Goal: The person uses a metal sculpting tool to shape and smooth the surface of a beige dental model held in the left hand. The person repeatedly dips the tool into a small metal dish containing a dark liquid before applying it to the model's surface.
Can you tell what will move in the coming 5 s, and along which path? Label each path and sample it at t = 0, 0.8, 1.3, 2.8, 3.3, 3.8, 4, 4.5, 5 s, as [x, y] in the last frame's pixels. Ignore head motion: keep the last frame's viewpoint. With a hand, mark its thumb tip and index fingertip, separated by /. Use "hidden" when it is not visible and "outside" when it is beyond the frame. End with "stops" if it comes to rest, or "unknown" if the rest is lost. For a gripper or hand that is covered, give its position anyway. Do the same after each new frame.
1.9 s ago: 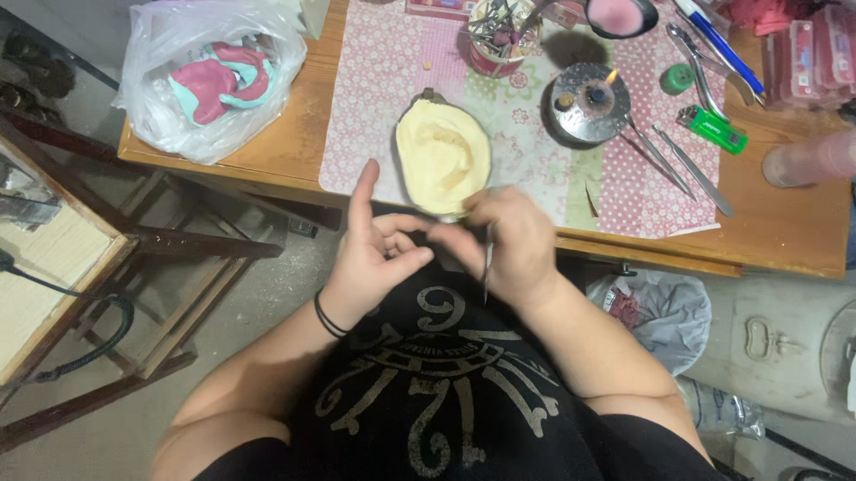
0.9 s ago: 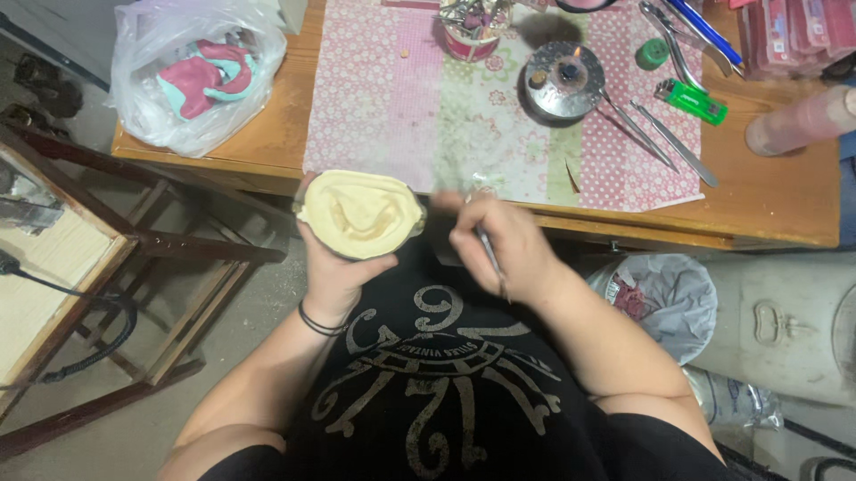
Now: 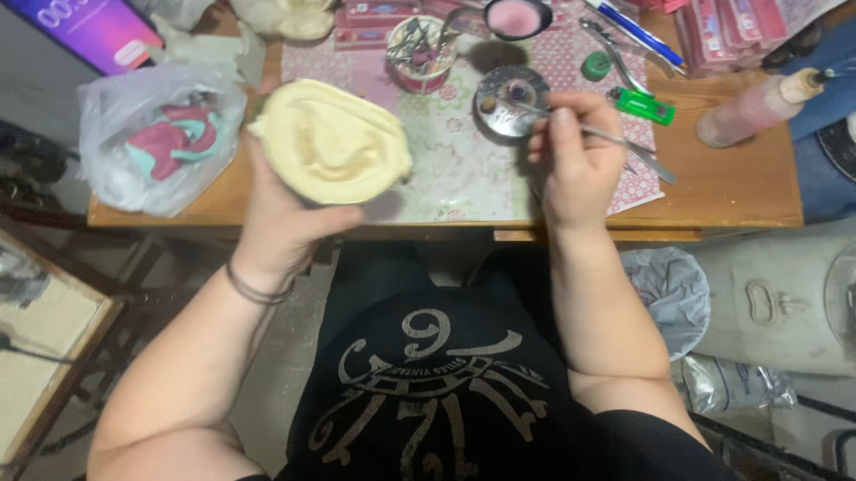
beige dental model in metal flask: [332, 142] [462, 135] [467, 124] [448, 121] stops
metal sculpting tool: [588, 130] [603, 124] [603, 122] stops
left hand: [361, 212]/[279, 97] [449, 200]/[457, 68] [457, 186]/[456, 57] [440, 189]/[446, 56] [442, 186]/[445, 53] [435, 182]/[446, 56] [433, 183]/[445, 57] [433, 183]/[445, 56] [424, 178]/[441, 55]
right hand: [561, 109]/[556, 105] [613, 110]/[595, 112] [622, 112]/[599, 111] [631, 111]/[598, 104] [624, 108]/[596, 109] stops

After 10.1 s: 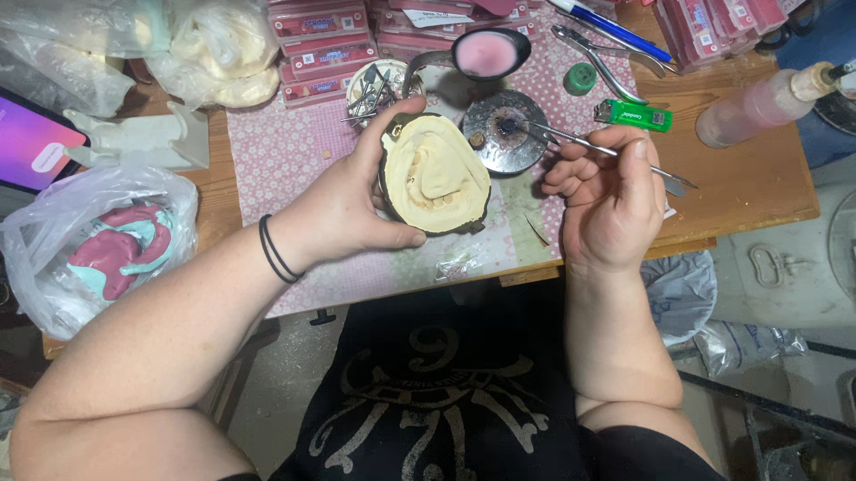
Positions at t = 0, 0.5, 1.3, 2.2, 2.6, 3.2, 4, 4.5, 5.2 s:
metal sculpting tool: [609, 151] [609, 151] [609, 151] [609, 152] [608, 151] [608, 151] [609, 150] [611, 159] [539, 237]
right hand: [637, 142]/[597, 142] [638, 143]/[597, 140] [636, 143]/[596, 142] [638, 143]/[596, 141] [637, 143]/[599, 142] [638, 143]/[598, 142] [637, 143]/[597, 141] [644, 154]/[603, 149] [548, 238]/[528, 232]

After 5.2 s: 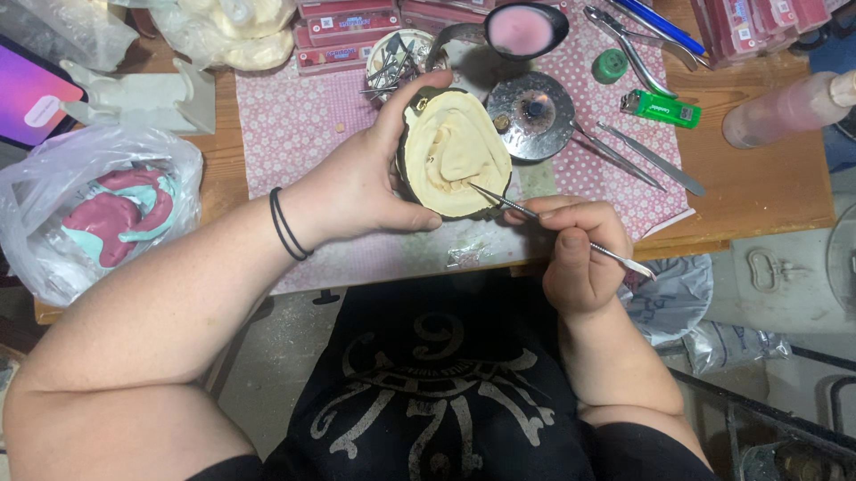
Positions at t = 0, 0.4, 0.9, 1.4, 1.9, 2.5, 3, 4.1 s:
metal sculpting tool: [562, 228] [559, 230] [556, 213] [549, 222] [557, 198] [562, 203] [565, 218] [584, 215]
right hand: [573, 231]/[550, 222] [561, 227]/[543, 222] [535, 193]/[524, 206] [523, 203]/[499, 221] [539, 181]/[508, 185] [550, 179]/[521, 193] [558, 213]/[519, 197] [589, 206]/[554, 207]

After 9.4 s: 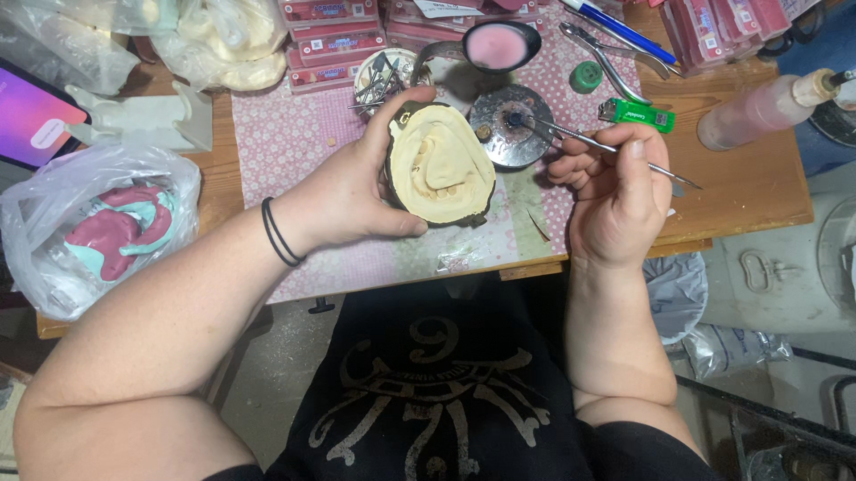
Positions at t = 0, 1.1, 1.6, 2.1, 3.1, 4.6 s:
metal sculpting tool: [613, 150] [614, 150] [613, 150] [615, 151] [615, 150] [574, 214]
right hand: [635, 140]/[606, 140] [637, 140]/[609, 141] [637, 142]/[609, 140] [637, 141]/[609, 139] [636, 142]/[610, 140] [604, 211]/[569, 204]

